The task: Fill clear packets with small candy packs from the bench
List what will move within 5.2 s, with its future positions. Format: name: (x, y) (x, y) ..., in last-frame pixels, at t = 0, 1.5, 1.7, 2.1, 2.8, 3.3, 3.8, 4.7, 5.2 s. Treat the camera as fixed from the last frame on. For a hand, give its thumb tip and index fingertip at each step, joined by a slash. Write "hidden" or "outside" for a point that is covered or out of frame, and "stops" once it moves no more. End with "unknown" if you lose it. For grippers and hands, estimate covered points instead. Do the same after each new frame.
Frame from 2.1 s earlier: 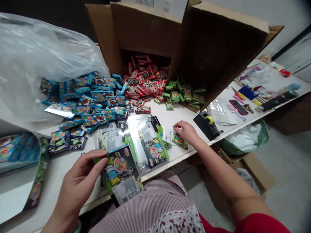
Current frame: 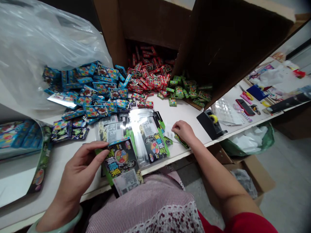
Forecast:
clear packet with black and green printed card: (122, 166) (109, 179) (107, 179) (106, 181) (108, 179) (105, 177) (34, 180) (35, 169) outside
left hand: (107, 151)/(106, 145) (109, 155)/(111, 152) (107, 154)/(109, 152) (115, 153)/(109, 153) (111, 153)/(105, 151) (88, 152)/(90, 150) (58, 211)/(70, 202) outside/(2, 179) outside
right hand: (174, 130)/(174, 130) (114, 148)/(118, 149) (115, 147)/(118, 149) (116, 148)/(117, 148) (110, 152)/(109, 144) (117, 149)/(117, 149) (57, 158)/(66, 146) (61, 160)/(59, 141) (91, 162)/(90, 161)

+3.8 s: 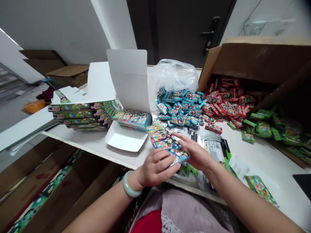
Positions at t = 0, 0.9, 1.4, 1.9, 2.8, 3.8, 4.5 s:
clear packet with black and green printed card: (168, 144) (155, 138) (132, 115) (173, 115) stops
white sticker sheet: (239, 168) (239, 168) (239, 168) (239, 168) (258, 150) (235, 157) (239, 175)
green candy pack: (261, 190) (261, 190) (261, 190) (264, 183) hidden outside outside
left hand: (172, 168)/(178, 167) (146, 137)/(146, 136) (129, 114)/(126, 120) (199, 145)/(196, 142) (250, 144)/(246, 135) (234, 146)/(229, 141) (236, 151)/(228, 147)
right hand: (179, 139)/(172, 133) (170, 140)/(168, 128) (180, 150)/(177, 149) (255, 175)/(256, 168) (298, 176)/(297, 171) (259, 161)/(256, 154) (268, 165)/(267, 166)

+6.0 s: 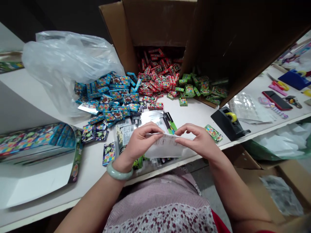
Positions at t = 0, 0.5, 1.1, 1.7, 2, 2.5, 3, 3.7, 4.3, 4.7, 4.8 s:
white sticker sheet: (165, 146) (171, 151) (190, 128) (186, 137) (186, 132) stops
green candy pack: (213, 133) (213, 133) (214, 127) (192, 133) (193, 134) stops
clear packet with black and green printed card: (165, 146) (165, 146) (165, 146) (165, 146) (163, 146) (149, 149) (134, 143) (124, 134) (133, 132) (132, 149) (134, 154)
left hand: (163, 134)/(164, 135) (167, 133)/(167, 133) (184, 118)/(183, 119) (148, 119)/(149, 115) (157, 154)/(147, 137) (142, 142)/(142, 135) (128, 146)/(131, 133) (119, 140)/(123, 136) (126, 149)/(129, 141) (122, 134)/(120, 125) (125, 139)/(119, 125)
right hand: (174, 138)/(176, 137) (179, 137)/(180, 136) (210, 131)/(210, 125) (185, 133)/(181, 129) (156, 141)/(149, 123) (147, 123)/(152, 122) (135, 134)/(134, 137) (127, 134)/(139, 133) (136, 145)/(140, 142) (142, 153)/(145, 140) (144, 143)/(148, 125)

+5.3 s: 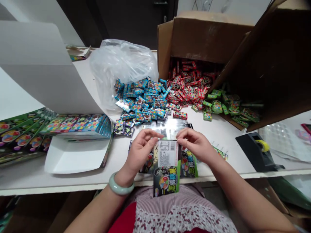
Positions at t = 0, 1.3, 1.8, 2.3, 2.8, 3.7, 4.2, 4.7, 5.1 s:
clear packet with black and green printed card: (167, 168) (165, 170) (170, 164) (172, 165) (174, 166) (166, 159) (162, 140) (164, 144) (164, 137)
left hand: (157, 137)/(157, 134) (160, 148)/(163, 147) (159, 141)/(157, 137) unknown
right hand: (178, 141)/(179, 139) (177, 149)/(176, 148) (189, 136)/(187, 130) (218, 140)/(216, 141) (198, 139)/(199, 142) (180, 126)/(180, 128) (208, 119)/(209, 118) (208, 118)/(207, 113) (204, 122)/(214, 116)

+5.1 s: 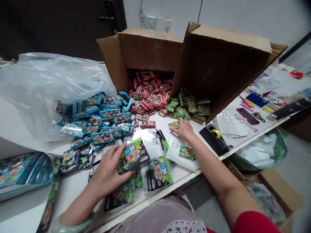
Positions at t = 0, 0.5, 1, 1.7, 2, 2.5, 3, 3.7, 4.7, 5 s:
clear packet with black and green printed card: (127, 159) (126, 159) (122, 164) (125, 164) (113, 162) (110, 162) (114, 160) (113, 165) (106, 168) (108, 168)
green candy pack: (174, 126) (151, 142) (149, 151) hidden hidden hidden hidden hidden hidden hidden
red candy pack: (148, 124) (148, 124) (148, 124) (148, 124) (147, 125) (159, 124) (152, 125) (131, 151) hidden hidden
left hand: (131, 167)/(127, 143) (131, 169)/(125, 144) (130, 174)/(123, 147) (130, 177)/(124, 151) (121, 173)/(112, 149) (116, 171)/(106, 149) (122, 171)/(112, 148) (122, 177)/(112, 152) (116, 177)/(104, 154) (115, 178)/(105, 155)
right hand: (171, 127)/(178, 120) (160, 153)/(144, 139) (159, 159)/(144, 148) (147, 165)/(136, 152) (149, 126)/(149, 121) (163, 122)/(159, 121) (152, 136)/(149, 122) (136, 156)/(129, 145) (136, 126)/(134, 125) (129, 122)/(131, 119)

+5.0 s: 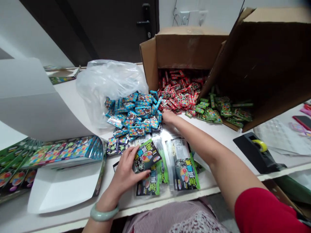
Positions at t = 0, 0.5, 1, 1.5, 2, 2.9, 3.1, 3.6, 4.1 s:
clear packet with black and green printed card: (142, 157) (142, 152) (148, 156) (149, 155) (143, 155) (142, 156) (143, 153) (151, 158) (159, 180)
purple candy pack: (168, 121) (175, 122) (171, 147) (165, 148) (157, 144) hidden hidden hidden hidden
blue candy pack: hidden hidden (173, 117) (173, 117) (173, 117) (173, 114) (173, 122) (167, 148) (158, 152)
left hand: (147, 167)/(141, 146) (149, 162)/(139, 140) (155, 168)/(148, 144) (154, 167)/(145, 144) (149, 166)/(141, 145) (148, 163)/(140, 143) (150, 162)/(140, 141) (158, 170)/(149, 146) (151, 167)/(143, 149)
right hand: (158, 118)/(159, 116) (180, 124)/(177, 114) (174, 148)/(168, 135) (168, 146)/(165, 140) (163, 142)/(159, 141) (174, 112)/(178, 110) (176, 117)/(176, 114) (164, 143)/(164, 135) (169, 154)/(173, 140)

